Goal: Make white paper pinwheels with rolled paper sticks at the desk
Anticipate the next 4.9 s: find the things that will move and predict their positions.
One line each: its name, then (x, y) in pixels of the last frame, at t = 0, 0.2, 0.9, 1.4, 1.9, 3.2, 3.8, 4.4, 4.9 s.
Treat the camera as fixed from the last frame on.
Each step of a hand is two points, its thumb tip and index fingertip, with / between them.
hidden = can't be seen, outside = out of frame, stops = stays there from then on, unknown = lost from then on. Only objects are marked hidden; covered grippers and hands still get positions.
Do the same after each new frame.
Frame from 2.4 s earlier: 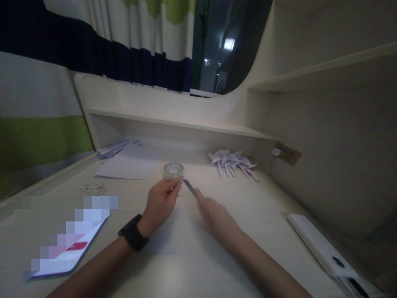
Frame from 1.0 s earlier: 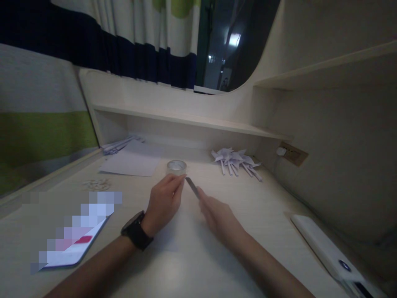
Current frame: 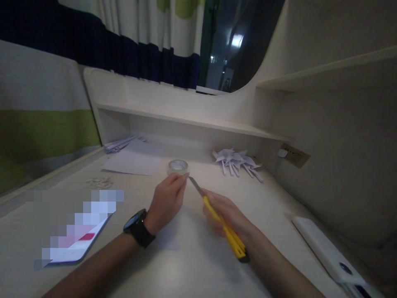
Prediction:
yellow utility knife: (216, 216) (216, 218) (203, 191) (215, 197) (214, 223) (213, 198) (212, 199) (219, 219) (215, 214)
rolled white paper stick: (187, 176) (188, 176) (188, 176) (186, 184) (187, 182) (185, 182) (144, 203) (185, 180) (186, 178)
left hand: (186, 182)/(192, 176) (186, 184)/(193, 175) (186, 182)/(192, 173) (185, 186)/(191, 183) (185, 184)/(192, 179) (186, 181)/(190, 178) (183, 188)/(189, 185) (184, 180)/(188, 176) (189, 181)/(190, 177)
right hand: (209, 195)/(197, 188) (210, 196)/(199, 190) (209, 202)/(201, 185) (216, 203)/(199, 190) (207, 198)/(198, 187) (214, 206)/(198, 190) (213, 208)/(199, 191) (210, 196)/(200, 190) (211, 197)/(205, 183)

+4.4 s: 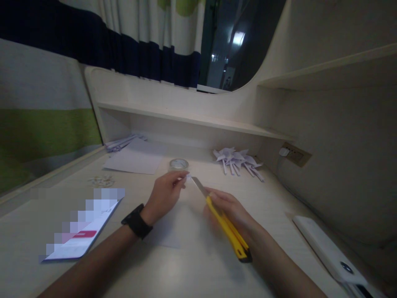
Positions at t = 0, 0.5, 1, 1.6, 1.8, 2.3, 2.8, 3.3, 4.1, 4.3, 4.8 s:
yellow utility knife: (220, 218) (216, 212) (201, 184) (201, 184) (201, 184) (216, 197) (215, 222) (203, 191) (214, 198) stops
rolled white paper stick: (186, 178) (187, 176) (179, 194) (178, 195) (177, 195) (193, 179) (193, 179) (189, 178) (177, 186) (185, 185) (177, 187)
left hand: (185, 178)/(189, 174) (190, 179)/(191, 176) (189, 178)/(193, 178) (190, 178)/(193, 177) (190, 178)/(193, 177) (191, 181)/(192, 178) (189, 181)/(192, 177) (189, 181)/(193, 176) (188, 184)/(192, 183) (187, 188)/(190, 194) (188, 185)/(192, 183)
right hand: (211, 195)/(201, 189) (211, 195)/(206, 182) (216, 206)/(204, 184) (215, 206)/(204, 184) (214, 206)/(203, 184) (219, 207)/(203, 185) (206, 199)/(199, 186) (208, 202)/(202, 185) (216, 206)/(200, 191) (212, 205)/(200, 194) (216, 206)/(201, 189)

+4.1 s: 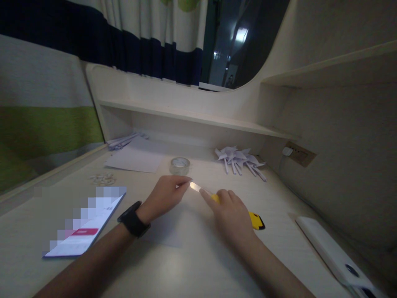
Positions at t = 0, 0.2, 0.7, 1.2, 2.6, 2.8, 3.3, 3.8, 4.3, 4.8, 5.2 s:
yellow utility knife: (216, 198) (217, 199) (216, 197) (226, 219) (240, 194) (241, 195) (240, 196) (252, 206) stops
rolled white paper stick: (179, 186) (188, 185) (179, 187) (171, 179) (204, 196) (206, 204) stops
creased white paper square: (166, 233) (166, 233) (166, 233) (166, 233) (166, 233) (166, 233) (166, 233) (175, 233) (184, 208) (192, 221) (175, 200)
left hand: (190, 183)/(194, 182) (189, 187)/(191, 193) (189, 184)/(194, 182) (189, 176)/(194, 172) (193, 182)/(192, 182) (183, 185)/(182, 180) (161, 225)/(163, 208) (167, 224)/(174, 200) (180, 190)/(176, 172) (189, 183)/(184, 192) (168, 168)/(170, 172)
right hand: (218, 205)/(201, 190) (214, 204)/(202, 193) (217, 205)/(203, 188) (218, 191)/(209, 189) (237, 194)/(236, 193) (237, 194)/(237, 192) (237, 194)/(236, 190) (179, 212)/(177, 201) (190, 201)/(192, 194) (198, 207)/(201, 212) (209, 204)/(209, 210)

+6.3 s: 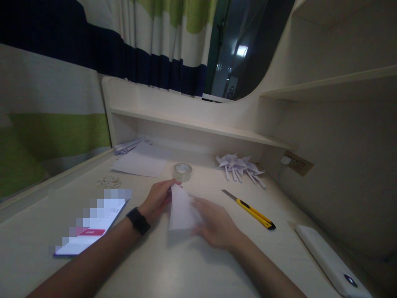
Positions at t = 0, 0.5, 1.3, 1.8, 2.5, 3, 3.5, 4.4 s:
creased white paper square: (182, 211) (184, 207) (197, 194) (197, 199) (199, 200) (200, 200) (194, 192) (201, 216)
left hand: (181, 181)/(181, 185) (178, 182)/(180, 185) (192, 196)/(196, 193) (185, 195)/(190, 188) (184, 197)/(190, 189) (182, 193)/(187, 189) (178, 177)/(182, 181) (200, 213)/(203, 197)
right hand: (194, 232)/(192, 204) (201, 221)/(194, 207) (210, 200)/(209, 196) (213, 198)/(213, 195) (216, 197)/(211, 195) (218, 201)/(212, 195) (213, 199)/(210, 190) (200, 210)/(200, 196)

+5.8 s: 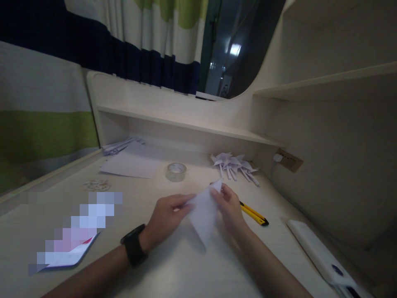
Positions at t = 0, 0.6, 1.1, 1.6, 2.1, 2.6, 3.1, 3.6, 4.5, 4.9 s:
creased white paper square: (203, 212) (207, 213) (202, 211) (202, 199) (202, 194) (203, 194) stops
left hand: (193, 205)/(198, 197) (195, 207)/(198, 199) (201, 192)/(200, 183) (211, 173)/(211, 165) (207, 171)/(214, 166) (208, 173)/(214, 168) stops
right hand: (213, 190)/(211, 186) (223, 184)/(219, 183) (213, 178)/(209, 179) (208, 166)/(205, 166) (213, 163)/(212, 163) (214, 162)/(213, 162) (215, 163)/(215, 163) (217, 163)/(217, 163) (217, 160)/(218, 164) (216, 162)/(215, 162)

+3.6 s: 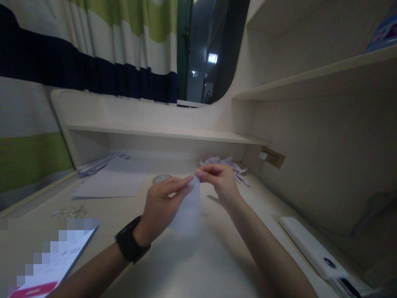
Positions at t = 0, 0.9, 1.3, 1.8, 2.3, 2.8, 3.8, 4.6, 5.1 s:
left hand: (191, 187)/(195, 179) (192, 187)/(196, 180) (191, 186)/(194, 179) (190, 185)/(193, 178) (191, 186)/(193, 179) (193, 188)/(195, 179) (192, 184)/(192, 177) (187, 179)/(186, 172) (188, 178)/(187, 171)
right hand: (196, 172)/(198, 172) (196, 170)/(199, 173) (196, 171)/(196, 171) (195, 172)/(198, 173) (195, 173)/(199, 172) (197, 173)/(201, 173) (194, 173)/(196, 175) (189, 176)/(189, 177) (192, 174)/(193, 176)

